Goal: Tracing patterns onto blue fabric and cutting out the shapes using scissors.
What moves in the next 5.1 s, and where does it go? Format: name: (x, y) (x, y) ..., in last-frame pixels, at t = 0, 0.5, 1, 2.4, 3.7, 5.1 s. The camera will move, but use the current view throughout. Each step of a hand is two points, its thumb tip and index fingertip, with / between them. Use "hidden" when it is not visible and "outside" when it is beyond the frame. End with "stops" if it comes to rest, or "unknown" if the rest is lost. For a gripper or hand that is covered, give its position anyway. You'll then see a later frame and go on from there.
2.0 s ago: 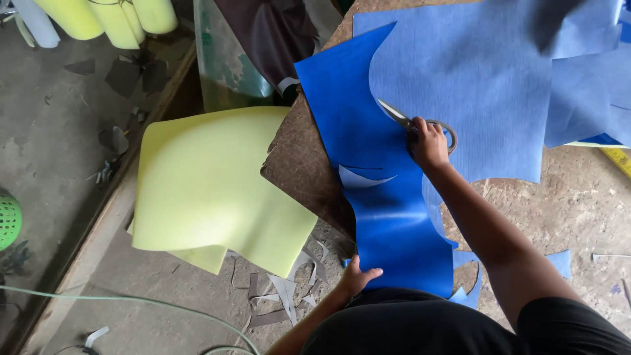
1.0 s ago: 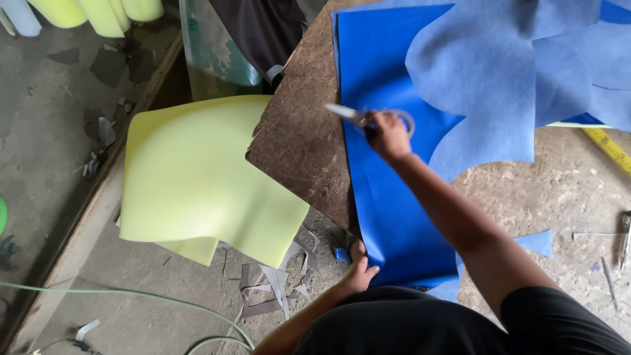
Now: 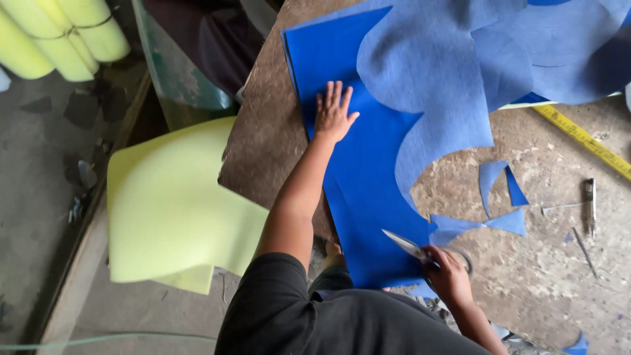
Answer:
large metal scissors: (426, 254) (426, 249) (445, 320) (390, 292) (374, 259) (349, 198)
bright blue fabric piece: (360, 153) (359, 151) (374, 211) (359, 215) (347, 194) (327, 164)
left hand: (359, 111)/(351, 87) (346, 100)/(333, 77) (368, 264)/(357, 260) (365, 291)/(338, 268) (343, 261)/(334, 250) (326, 256)/(320, 244)
right hand: (426, 263)/(425, 247) (425, 258)/(427, 242) (431, 320)/(436, 303) (375, 285)/(380, 297) (362, 250)/(363, 260) (334, 186)/(338, 201)

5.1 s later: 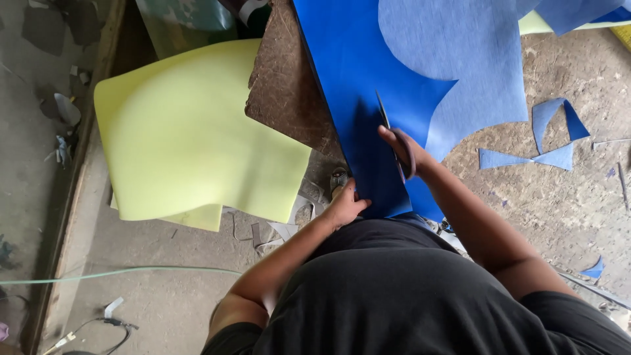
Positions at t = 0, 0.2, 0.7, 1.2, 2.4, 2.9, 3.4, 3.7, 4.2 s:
large metal scissors: (393, 138) (393, 126) (382, 93) (369, 47) outside (520, 16) (524, 149) (525, 194) (471, 152)
bright blue fabric piece: (375, 99) (374, 88) (365, 86) (361, 77) (401, 82) (401, 82) (408, 100) (382, 70) (383, 70)
pale blue fabric sheet: (463, 59) (463, 59) (463, 59) (463, 59) (463, 59) (463, 59) (463, 59) (487, 14) (450, 28)
bright blue rectangular fabric strip: hidden hidden hidden hidden (349, 81) (405, 23) outside hidden hidden
left hand: (370, 200)/(361, 187) (369, 198)/(360, 186) (366, 199)/(363, 174) (363, 194)/(359, 165) (352, 189)/(353, 173) (382, 108)/(385, 94) (427, 109)/(428, 74) (398, 21)/outside (381, 110)/(363, 89)
right hand: (379, 125)/(378, 141) (384, 111)/(384, 135) (368, 77)/(373, 102) (348, 30)/(354, 55) outside (539, 2)/(492, 10) outside (513, 186)/(519, 176) (453, 172)/(454, 144)

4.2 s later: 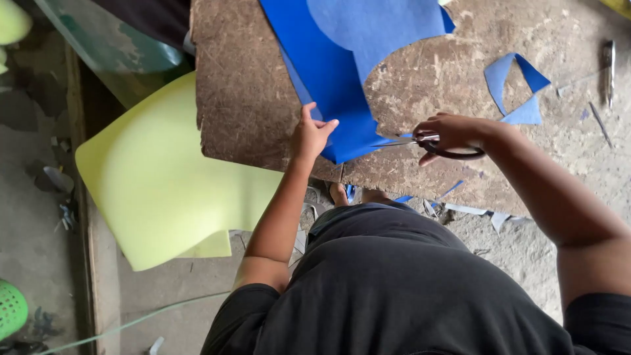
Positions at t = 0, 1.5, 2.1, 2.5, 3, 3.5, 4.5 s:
large metal scissors: (432, 144) hidden (405, 200) (398, 198) (382, 169) (369, 148) (356, 154)
bright blue fabric piece: (330, 79) (429, 83) stops
pale blue fabric sheet: (380, 25) (329, 85) (325, 88) (324, 87) (319, 93) (314, 95) (320, 91)
left hand: (336, 122)/(314, 105) (338, 171)/(352, 157) (355, 183)/(366, 174) (355, 188)/(367, 178) (356, 203)/(366, 193) (355, 219)/(367, 215) (343, 175)/(324, 171)
right hand: (418, 170)/(416, 138) (609, 126)/(580, 100) (393, 199)/(393, 199) (386, 185)/(387, 200) (367, 155)/(373, 165) (352, 141)/(359, 153) (335, 147)/(345, 153)

